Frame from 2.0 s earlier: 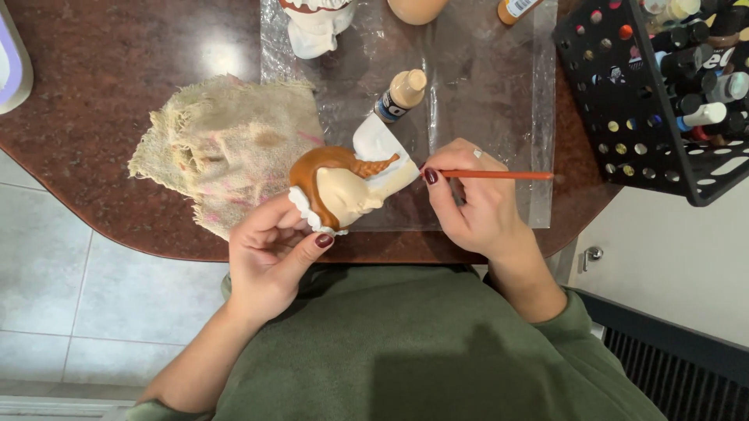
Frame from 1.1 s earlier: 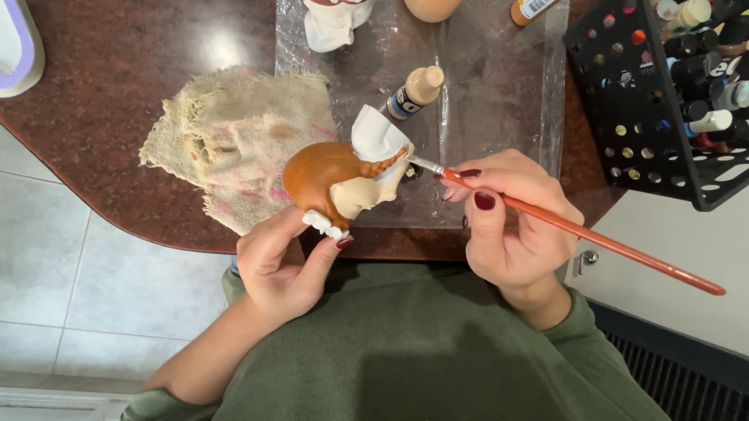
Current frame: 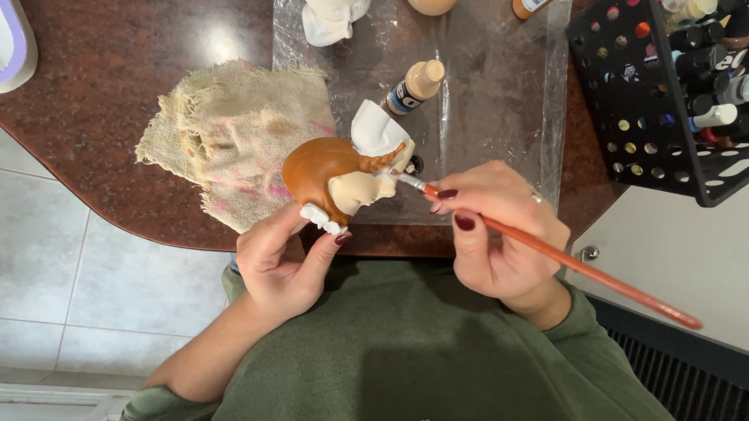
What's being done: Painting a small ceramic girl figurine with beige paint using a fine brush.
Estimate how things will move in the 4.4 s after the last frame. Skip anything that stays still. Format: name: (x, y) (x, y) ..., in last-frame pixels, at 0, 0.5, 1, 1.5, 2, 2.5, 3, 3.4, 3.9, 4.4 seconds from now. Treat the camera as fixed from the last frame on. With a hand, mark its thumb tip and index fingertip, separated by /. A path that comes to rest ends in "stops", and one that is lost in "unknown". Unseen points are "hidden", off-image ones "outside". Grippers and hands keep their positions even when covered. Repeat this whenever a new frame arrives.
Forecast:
ceramic girl figurine with brown braided hair: (346, 171) (346, 171) (353, 176) (353, 174) (353, 176) (353, 176) (366, 181) (365, 177) (365, 178) (365, 172)
orange-handled fine paintbrush: (538, 246) (537, 248) (583, 234) (591, 219) (576, 234) (598, 207) (615, 224) (619, 241) (590, 265) (590, 265)
left hand: (341, 233)/(322, 200) (341, 235)/(321, 199) (342, 239)/(324, 200) (337, 239)/(323, 199) (337, 241)/(322, 199) (332, 242)/(319, 199) (320, 224)/(326, 180) (319, 221)/(330, 178) (322, 223)/(331, 180) (311, 208)/(329, 173)
right hand: (456, 211)/(460, 194) (451, 217)/(452, 198) (493, 194)/(492, 180) (517, 183)/(511, 173) (489, 203)/(492, 182) (531, 180)/(525, 164) (557, 204)/(546, 181) (551, 214)/(544, 196) (516, 230)/(513, 210) (527, 227)/(528, 209)

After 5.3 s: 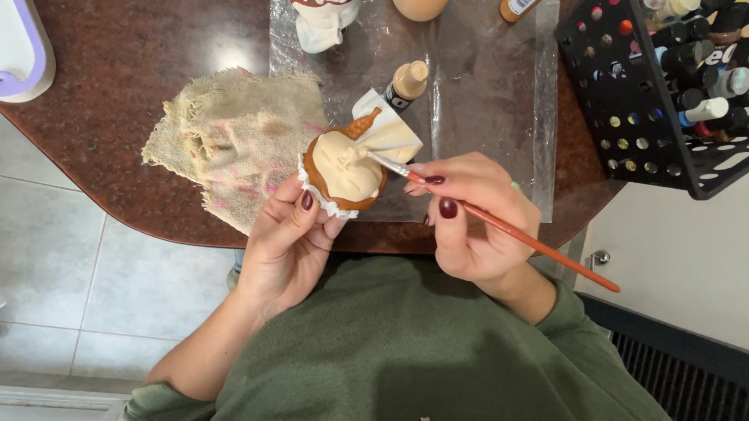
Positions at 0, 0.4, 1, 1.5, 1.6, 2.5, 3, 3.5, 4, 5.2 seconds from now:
orange-handled fine paintbrush: (488, 219) (488, 236) (465, 242) (482, 246) (464, 248) (483, 166) (567, 196) (463, 217) (451, 224) (475, 163)
right hand: (443, 197)/(439, 178) (441, 216)/(444, 199) (419, 214)/(423, 201) (438, 215)/(448, 201) (422, 216)/(427, 203) (437, 159)/(437, 159) (533, 179)/(528, 170) (429, 187)/(428, 180) (416, 204)/(420, 193) (430, 156)/(432, 157)

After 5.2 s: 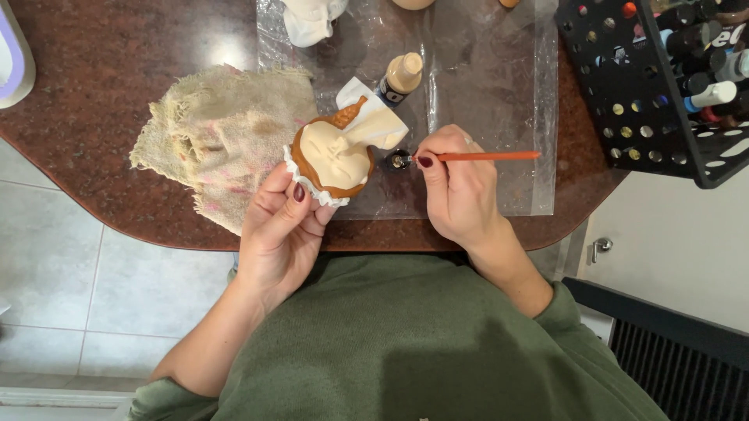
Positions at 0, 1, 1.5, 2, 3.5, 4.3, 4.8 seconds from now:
orange-handled fine paintbrush: (468, 157) (460, 220) (454, 212) (450, 216) (477, 194) (494, 181) (478, 196)
right hand: (421, 150)/(424, 152) (418, 197)/(423, 185) (413, 181)/(413, 169) (416, 190)/(414, 173) (454, 184)/(451, 164) (473, 164)/(474, 150) (445, 171)/(445, 157)

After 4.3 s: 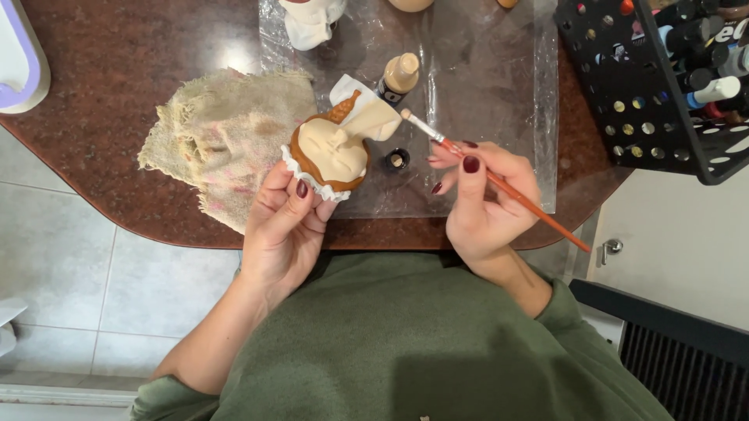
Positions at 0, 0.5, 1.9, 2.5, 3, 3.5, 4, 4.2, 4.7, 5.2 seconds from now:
orange-handled fine paintbrush: (494, 179) (478, 194) (456, 210) (452, 216) (448, 213) (442, 220) (448, 220) (448, 218) (440, 218) (439, 219)
right hand: (472, 162)/(473, 148) (444, 170)/(444, 155) (425, 176)/(430, 169) (417, 190)/(422, 182) (414, 183)/(416, 173) (405, 190)/(408, 180) (413, 191)/(414, 184) (411, 190)/(413, 183) stops

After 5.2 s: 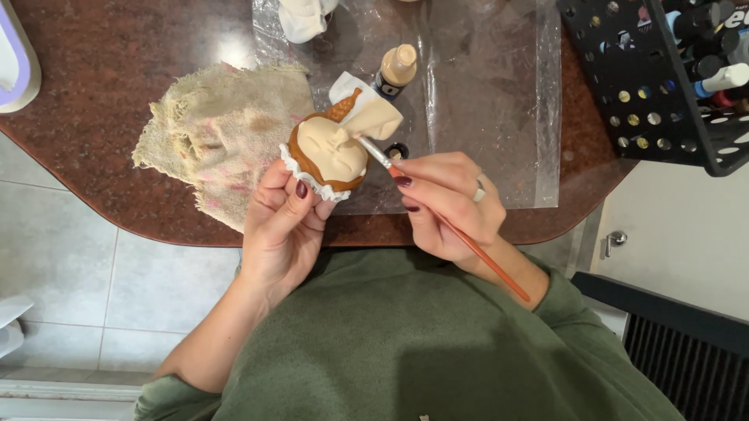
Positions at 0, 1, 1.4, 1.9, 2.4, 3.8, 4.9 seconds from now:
orange-handled fine paintbrush: (439, 215) (464, 205) (449, 208) (453, 212) (446, 210) (488, 198) (484, 223)
left hand: (302, 184)/(311, 154) (295, 180)/(306, 146) (296, 181)/(307, 140) (296, 180)/(309, 145) (293, 184)/(304, 148) (288, 185)/(299, 146) (310, 203)/(311, 162)
right hand: (404, 185)/(408, 180) (429, 175)/(427, 160) (417, 179)/(415, 167) (424, 175)/(420, 163) (414, 188)/(415, 172) (450, 171)/(449, 158) (446, 184)/(448, 173)

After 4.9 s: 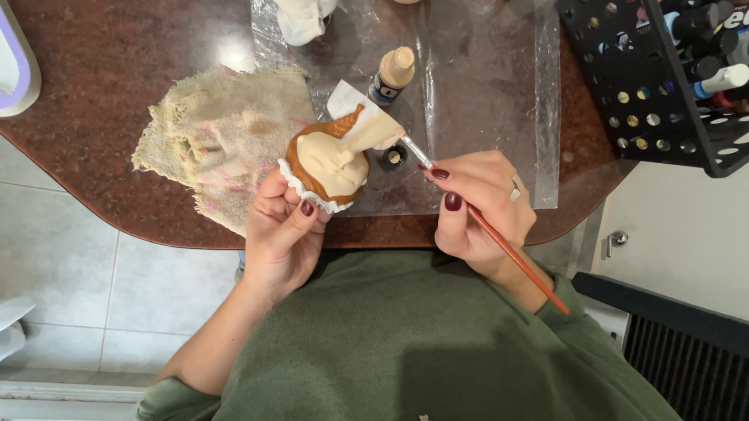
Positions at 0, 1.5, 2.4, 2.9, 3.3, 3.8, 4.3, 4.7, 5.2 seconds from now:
ceramic girl figurine with brown braided hair: (338, 151) (344, 160) (354, 171) (353, 171) (351, 167) (344, 162) (335, 155) (330, 152) (348, 161)
orange-handled fine paintbrush: (482, 222) (550, 130) (535, 95) (568, 105) (578, 102) (577, 130) (506, 187) (490, 189) (556, 101)
left hand: (308, 203)/(310, 162) (331, 226)/(314, 189) (340, 234)/(327, 195) (341, 235)/(328, 196) (335, 232)/(320, 191) (321, 223)/(310, 185) (311, 213)/(304, 172) (302, 209)/(299, 174) (289, 194)/(309, 147)
right hand: (445, 184)/(446, 173) (518, 136)/(506, 131) (496, 118)/(481, 129) (479, 132)/(467, 136) (499, 118)/(485, 122) (532, 123)/(516, 125) (470, 177)/(458, 166) (453, 180)/(445, 166) (485, 140)/(527, 68)

